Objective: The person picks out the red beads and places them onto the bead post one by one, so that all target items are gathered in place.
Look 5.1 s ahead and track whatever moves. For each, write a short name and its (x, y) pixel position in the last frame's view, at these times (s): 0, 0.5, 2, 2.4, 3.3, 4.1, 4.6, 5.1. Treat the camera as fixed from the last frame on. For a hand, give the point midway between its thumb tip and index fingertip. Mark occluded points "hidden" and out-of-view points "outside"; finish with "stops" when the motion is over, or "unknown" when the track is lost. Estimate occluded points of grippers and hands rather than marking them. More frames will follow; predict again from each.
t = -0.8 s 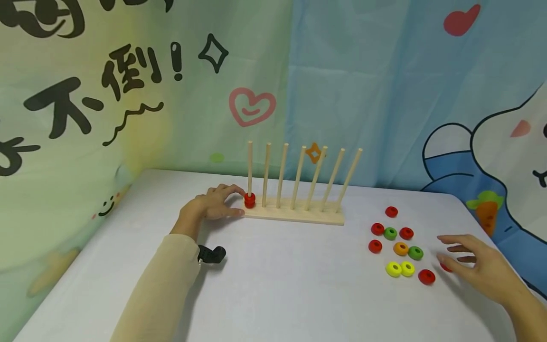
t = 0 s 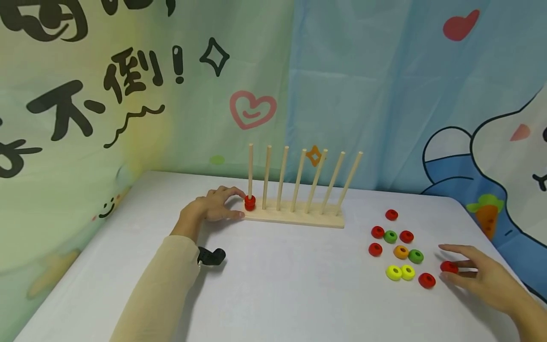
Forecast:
red wooden bead: (450, 268) (448, 267) (423, 233) (401, 222) (371, 210) (347, 200) (332, 198) (324, 195)
right hand: (443, 259) (441, 262) (416, 231) (396, 221) (368, 208) (345, 203) (332, 200) (324, 197)

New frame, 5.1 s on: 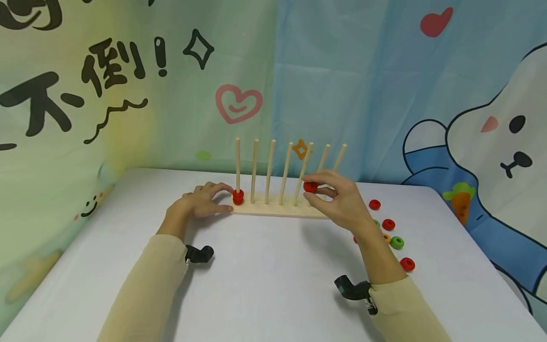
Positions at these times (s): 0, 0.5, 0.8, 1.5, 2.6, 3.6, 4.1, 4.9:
red wooden bead: (311, 187) (294, 186) (284, 179) (259, 166) (240, 135) (238, 189) stops
right hand: (311, 190) (296, 187) (288, 182) (266, 169) (245, 138) (233, 133) (236, 155) (246, 191)

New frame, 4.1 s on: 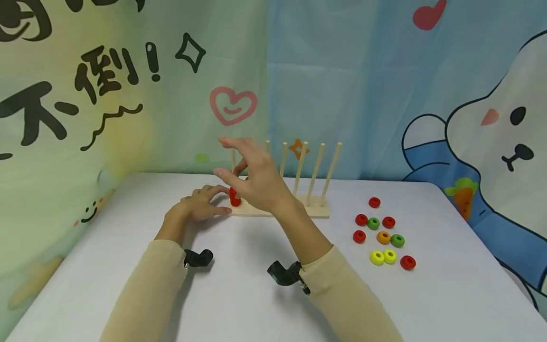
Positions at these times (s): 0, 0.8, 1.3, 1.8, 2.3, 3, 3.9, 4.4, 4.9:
right hand: (227, 157) (239, 193) (259, 201) (284, 208) (309, 214) (338, 219) (371, 234) (386, 239) (397, 244)

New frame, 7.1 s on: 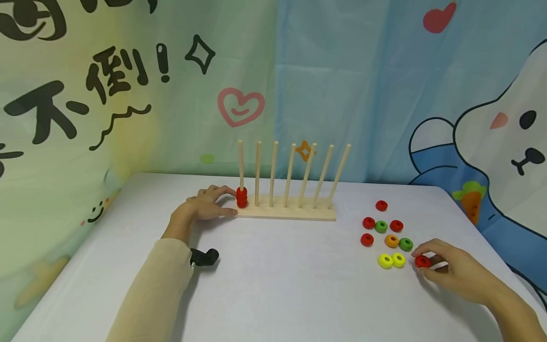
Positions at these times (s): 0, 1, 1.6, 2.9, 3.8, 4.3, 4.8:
red wooden bead: (422, 261) (405, 236) (378, 223) (337, 200) (310, 189) (299, 179) (286, 174)
right hand: (416, 261) (402, 238) (375, 224) (338, 202) (311, 191) (300, 181) (288, 177)

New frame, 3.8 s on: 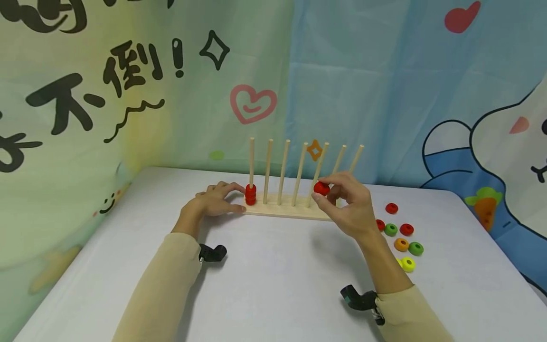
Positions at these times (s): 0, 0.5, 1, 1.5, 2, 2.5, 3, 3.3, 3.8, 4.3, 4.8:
red wooden bead: (321, 189) (310, 178) (297, 173) (284, 167) (274, 158) (264, 151) (264, 142) (258, 139) (254, 137) (251, 138) (251, 184)
right hand: (323, 191) (313, 181) (300, 176) (287, 169) (276, 162) (266, 155) (264, 147) (259, 141) (256, 137) (255, 140) (248, 139)

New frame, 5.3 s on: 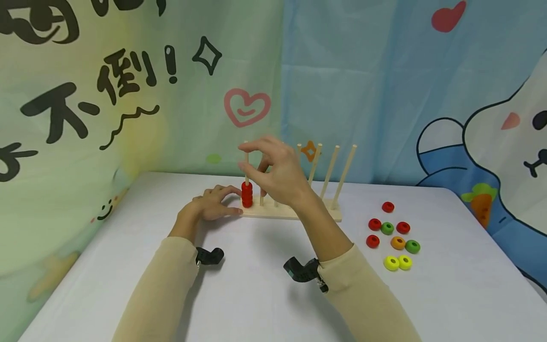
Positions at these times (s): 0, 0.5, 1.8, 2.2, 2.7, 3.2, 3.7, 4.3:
right hand: (247, 160) (261, 181) (334, 213) (343, 211) (359, 216) (375, 222) (378, 230) (377, 231)

